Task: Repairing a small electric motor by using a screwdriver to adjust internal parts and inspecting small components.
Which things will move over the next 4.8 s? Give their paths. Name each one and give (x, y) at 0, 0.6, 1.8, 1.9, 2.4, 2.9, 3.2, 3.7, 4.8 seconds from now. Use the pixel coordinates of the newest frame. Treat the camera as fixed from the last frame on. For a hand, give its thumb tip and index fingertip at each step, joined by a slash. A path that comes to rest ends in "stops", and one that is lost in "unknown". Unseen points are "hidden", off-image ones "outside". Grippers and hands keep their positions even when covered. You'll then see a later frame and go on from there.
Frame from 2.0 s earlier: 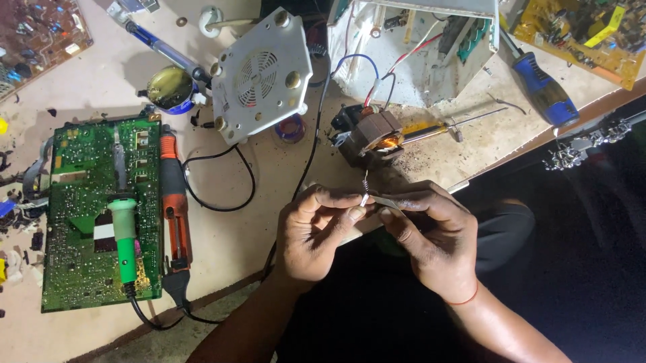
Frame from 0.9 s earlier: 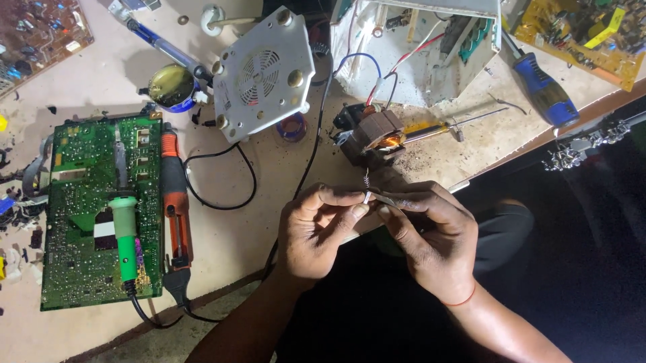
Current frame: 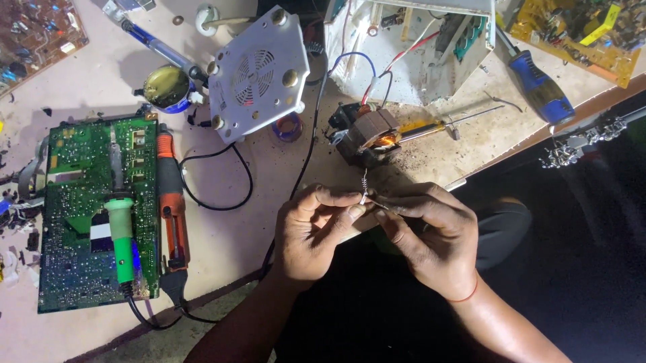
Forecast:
right hand: (380, 217)/(385, 211) (378, 219)/(385, 215) (388, 215)/(400, 211) (390, 214)/(401, 211) (388, 220)/(397, 211) (389, 220)/(396, 211) stops

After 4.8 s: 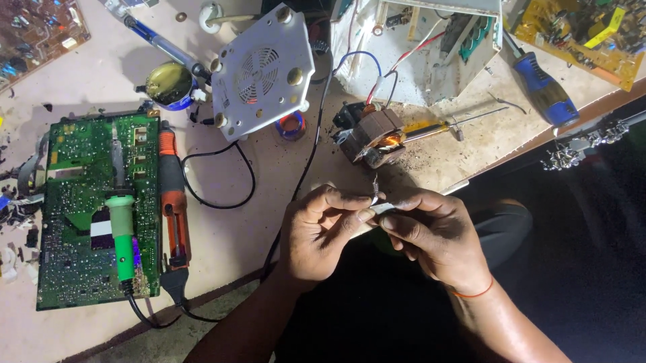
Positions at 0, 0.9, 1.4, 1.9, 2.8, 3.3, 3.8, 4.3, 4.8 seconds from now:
flat metal blade: (384, 209) (396, 194) (383, 201) (388, 196) (408, 199) (411, 184) (412, 177) (389, 189) (387, 190)
left hand: (367, 213)/(370, 204) (363, 208)/(364, 197) (360, 208)/(361, 201) (361, 209)/(359, 193) (374, 222)/(367, 200) (374, 218)/(375, 201) (367, 205)/(365, 191) (370, 207)/(368, 196) (373, 208)/(373, 192)
right hand: (387, 221)/(395, 214) (402, 211)/(408, 200) (385, 216)/(393, 209) (390, 215)/(397, 206) (380, 209)/(383, 207) (393, 193)/(389, 201) (422, 189)/(401, 181) (392, 201)/(388, 196) (391, 203)/(386, 196)

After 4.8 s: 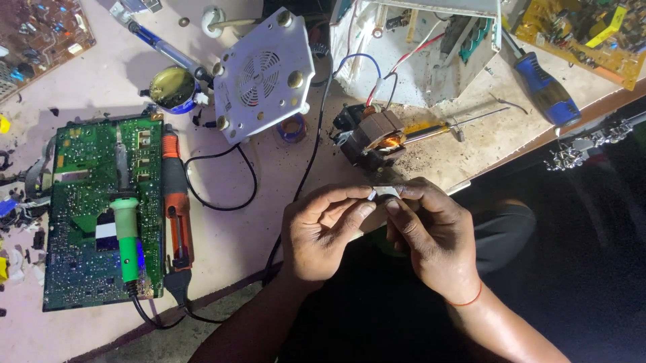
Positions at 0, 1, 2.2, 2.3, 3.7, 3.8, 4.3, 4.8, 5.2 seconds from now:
carbon brush with spring: (372, 195) (368, 192) (374, 197) (374, 197) (383, 209) (383, 211) (379, 201) (385, 199) (368, 185)
flat metal blade: (387, 192) (386, 193) (391, 196) (388, 196) (405, 200) (406, 198) (411, 190) (418, 186) (414, 185)
left hand: (373, 209)/(373, 194) (366, 207)/(361, 198) (375, 215)/(366, 208) (372, 213)/(366, 206) (379, 219)/(374, 214) (379, 221)/(378, 213) (385, 220)/(382, 202) (381, 211)/(388, 184) (369, 200)/(371, 175)
right hand: (391, 205)/(386, 198) (392, 207)/(388, 198) (395, 208)/(395, 203) (394, 209)/(393, 204) (389, 211)/(392, 200) (393, 211)/(393, 199) (390, 209)/(393, 191) (396, 202)/(401, 182) (416, 201)/(414, 187)

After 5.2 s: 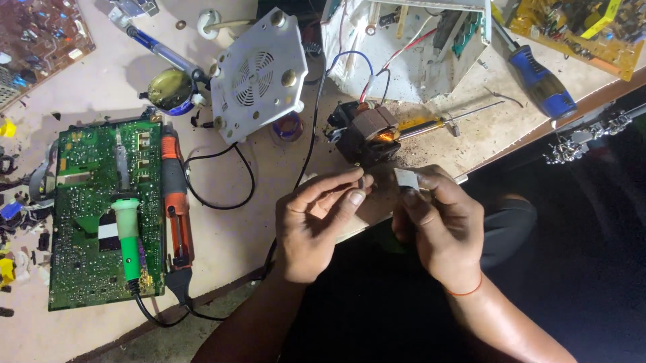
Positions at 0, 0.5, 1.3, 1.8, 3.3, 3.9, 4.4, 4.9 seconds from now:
flat metal blade: (407, 180) (374, 185) stops
left hand: (362, 196)/(364, 171) (354, 196)/(357, 175) (354, 189)/(357, 171) (353, 190)/(356, 172) (346, 189)/(347, 165) (357, 198)/(360, 175) (357, 195)/(360, 175) (353, 198)/(354, 176)
right hand: (409, 196)/(406, 182) (379, 203)/(384, 180) (380, 206)/(383, 185) (383, 209)/(388, 185) (383, 206)/(385, 177) (383, 208)/(390, 179) (377, 212)/(381, 191) (384, 211)/(391, 184)

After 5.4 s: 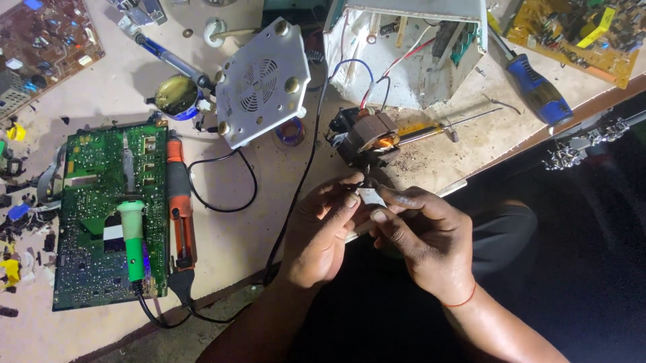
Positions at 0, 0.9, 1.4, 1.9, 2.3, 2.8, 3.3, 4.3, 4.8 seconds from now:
carbon brush with spring: (359, 189) (359, 191) (361, 191) (360, 192) (362, 192) (364, 192) (364, 193) (366, 199) (368, 200)
flat metal blade: (371, 198) (377, 196) (380, 195) (374, 202) (376, 202) (381, 200) (376, 205) (385, 202) (384, 202)
left hand: (353, 201)/(358, 177) (353, 204)/(358, 180) (355, 205)/(360, 181) (356, 207)/(360, 182) (355, 209)/(360, 183) (358, 207)/(361, 181) (358, 208)/(362, 184) (360, 217)/(367, 195) (362, 219)/(369, 198)
right hand: (380, 218)/(383, 202) (386, 219)/(389, 193) (388, 217)/(392, 195) (382, 223)/(383, 200) (384, 224)/(386, 198) (386, 220)/(393, 198) (384, 226)/(388, 203) (392, 221)/(395, 194) (392, 223)/(395, 197)

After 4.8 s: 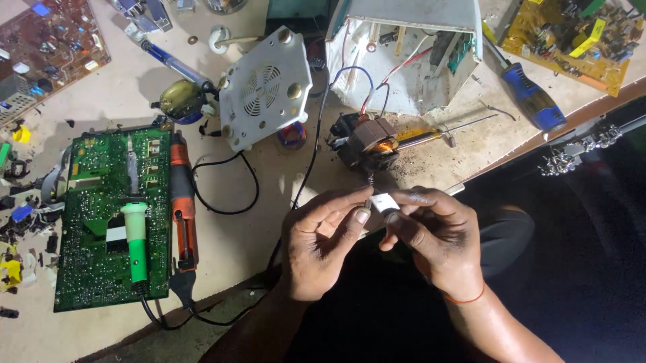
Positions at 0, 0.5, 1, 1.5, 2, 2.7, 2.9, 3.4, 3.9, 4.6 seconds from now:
left hand: (363, 219)/(370, 199) (365, 219)/(370, 197) (370, 216)/(367, 196) (364, 211)/(362, 190) (362, 210)/(362, 190) (365, 213)/(365, 190) (363, 213)/(363, 190) (363, 211)/(365, 190) (363, 213)/(364, 190) (361, 210)/(353, 186)
right hand: (393, 223)/(395, 199) (391, 224)/(395, 201) (394, 220)/(398, 196) (391, 224)/(396, 200) (389, 227)/(390, 206) (392, 223)/(397, 203) (403, 220)/(410, 199) (393, 218)/(400, 199) (389, 229)/(393, 204) (401, 217)/(408, 202)

